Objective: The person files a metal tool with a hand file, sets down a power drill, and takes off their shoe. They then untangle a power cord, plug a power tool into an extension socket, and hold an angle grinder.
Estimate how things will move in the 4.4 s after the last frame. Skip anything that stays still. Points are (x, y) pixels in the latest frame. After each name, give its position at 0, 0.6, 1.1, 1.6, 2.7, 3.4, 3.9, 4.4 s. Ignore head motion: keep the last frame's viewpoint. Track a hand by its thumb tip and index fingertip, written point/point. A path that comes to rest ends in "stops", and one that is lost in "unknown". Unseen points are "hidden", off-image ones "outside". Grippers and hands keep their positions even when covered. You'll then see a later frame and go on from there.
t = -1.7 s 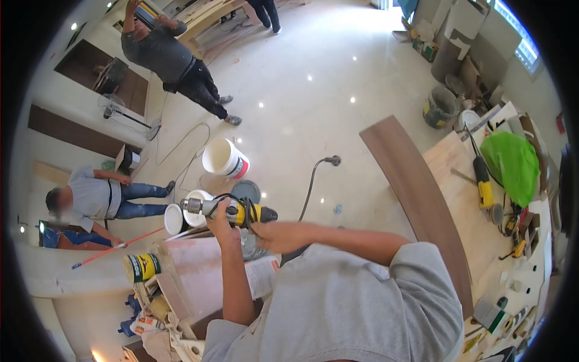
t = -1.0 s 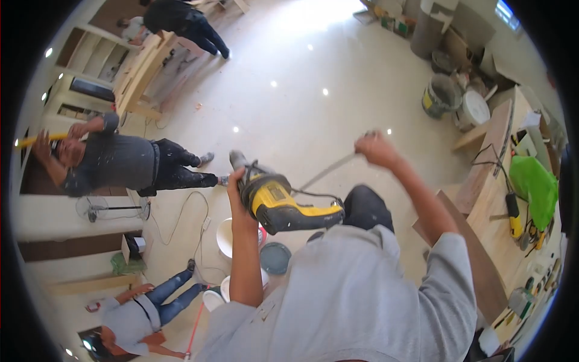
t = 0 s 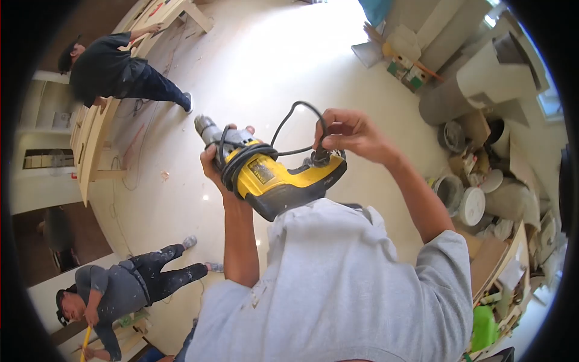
yellow and black corded power drill: (264, 176) outside outside outside outside outside stops
left hand: (211, 149)/(235, 129) outside outside outside outside outside outside outside
right hand: (322, 149)/(319, 139) outside outside outside outside outside outside outside

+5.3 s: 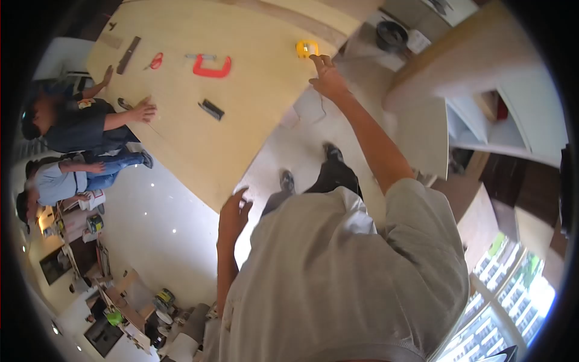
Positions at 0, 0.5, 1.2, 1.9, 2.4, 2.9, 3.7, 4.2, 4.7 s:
yellow tape measure: (307, 48) (306, 29) (213, 67) (200, 107) (200, 116) (200, 126) hidden hidden hidden
left hand: (250, 204)/(247, 189) (291, 262)/(285, 258) (299, 259)/(295, 256) (276, 264)/(274, 259) (267, 270)/(266, 268) (217, 293)/(218, 290) (161, 281)/(162, 279) (141, 282)/(142, 280) (126, 280)/(128, 278)
right hand: (311, 83)/(312, 61) (329, 25)/(292, 25) (213, 89)/(199, 49) (198, 106)/(201, 103) (267, 67)/(283, 56) (215, 223)/(223, 221) (109, 194)/(110, 194) (132, 215)/(134, 214) (82, 242)/(83, 241)

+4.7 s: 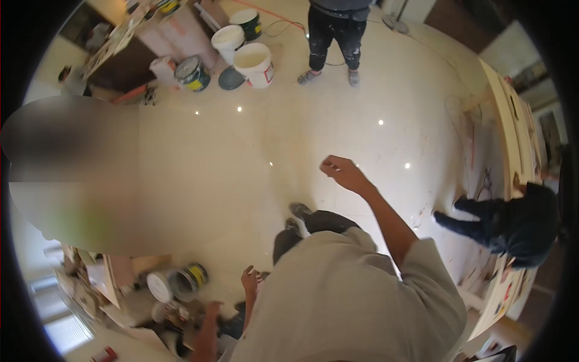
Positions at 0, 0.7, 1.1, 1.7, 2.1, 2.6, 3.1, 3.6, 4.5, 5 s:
extension cord with white socket: hidden (318, 38) (318, 38) (318, 38) (318, 38) (318, 38) (318, 38) (317, 42) outside outside
left hand: (242, 282)/(241, 276) (326, 179)/(322, 176) (389, 112)/(382, 112) (416, 43)/(413, 44) (401, 35)/(397, 37) (372, 18)/(369, 19) (338, 25)/(335, 26) (318, 42)/(315, 43) outside outside
right hand: (323, 167)/(324, 168) (411, 231)/(410, 238) (465, 122)/(464, 126) (460, 109)/(460, 111) (443, 42)/(443, 43) (399, 7)/(399, 8) (357, 7)/(356, 8) (349, 12)/(348, 12) outside (380, 5)/(381, 6)

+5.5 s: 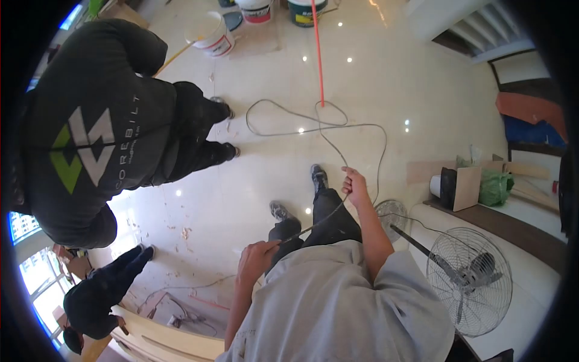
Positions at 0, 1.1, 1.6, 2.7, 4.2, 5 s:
extension cord with white socket: (317, 224) (340, 162) (335, 114) (332, 177) (322, 120) (324, 169)
long red-orange pole: (318, 52) (318, 52) (318, 52) (326, 76) (311, 63) (311, 63)
left hand: (276, 248)/(279, 240) (315, 170)/(312, 167) (330, 122)/(328, 122) (324, 80)/(324, 82) (282, 124)/(280, 122) (265, 190)/(264, 186)
right hand: (347, 170)/(342, 169) (367, 130)/(361, 131) (364, 138)/(357, 142) (372, 234)/(370, 235) (382, 208)/(383, 212) (360, 206)/(362, 209)

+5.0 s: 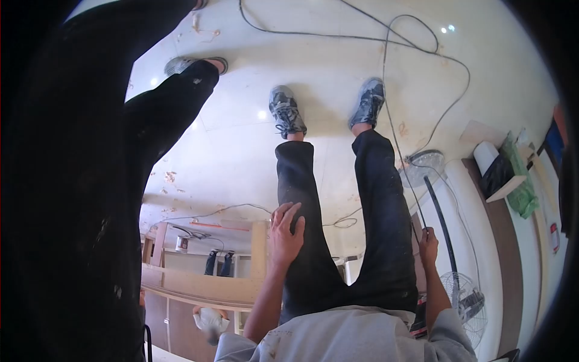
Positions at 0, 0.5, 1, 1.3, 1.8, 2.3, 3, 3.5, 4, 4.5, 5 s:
extension cord with white socket: (394, 136) (381, 114) (382, 115) (383, 114) (407, 168) (427, 175) (387, 135) (399, 173) (419, 205) (432, 285) outside
right hand: (426, 230)/(425, 230) (411, 234)/(410, 234) (411, 234)/(410, 235) (412, 234)/(410, 234) (427, 234)/(425, 234) (435, 229)/(433, 228) (407, 235)/(407, 234) (410, 235)/(410, 235) (433, 245)/(433, 243) (424, 300)/(424, 291) outside

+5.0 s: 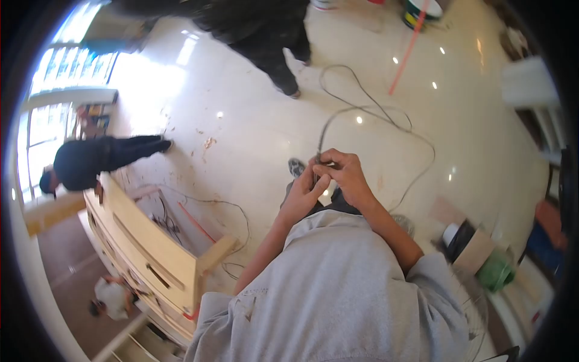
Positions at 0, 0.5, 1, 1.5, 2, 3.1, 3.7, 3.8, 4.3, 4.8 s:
extension cord with white socket: (322, 145) (225, 186) (147, 172) (101, 134) (114, 67) (134, 23) (147, 9) (151, 9) (164, 11) (175, 22)
left hand: (325, 176)/(325, 164) (204, 205)/(210, 199) (85, 203)/(87, 197) (58, 152)/(60, 143) (82, 63)/(87, 59) (114, 11)/(116, 12) (135, 9)/(136, 10) (140, 6)/(141, 7) (162, 12)/(163, 13) (177, 18)/(178, 19)
right hand: (318, 168)/(314, 165) (253, 145)/(263, 139) (270, 141)/(273, 138) (237, 141)/(244, 141) (180, 120)/(182, 126) (165, 38)/(166, 40) (162, 17)/(164, 17) (164, 17)/(168, 16) (172, 26)/(174, 27) (195, 37)/(196, 36)

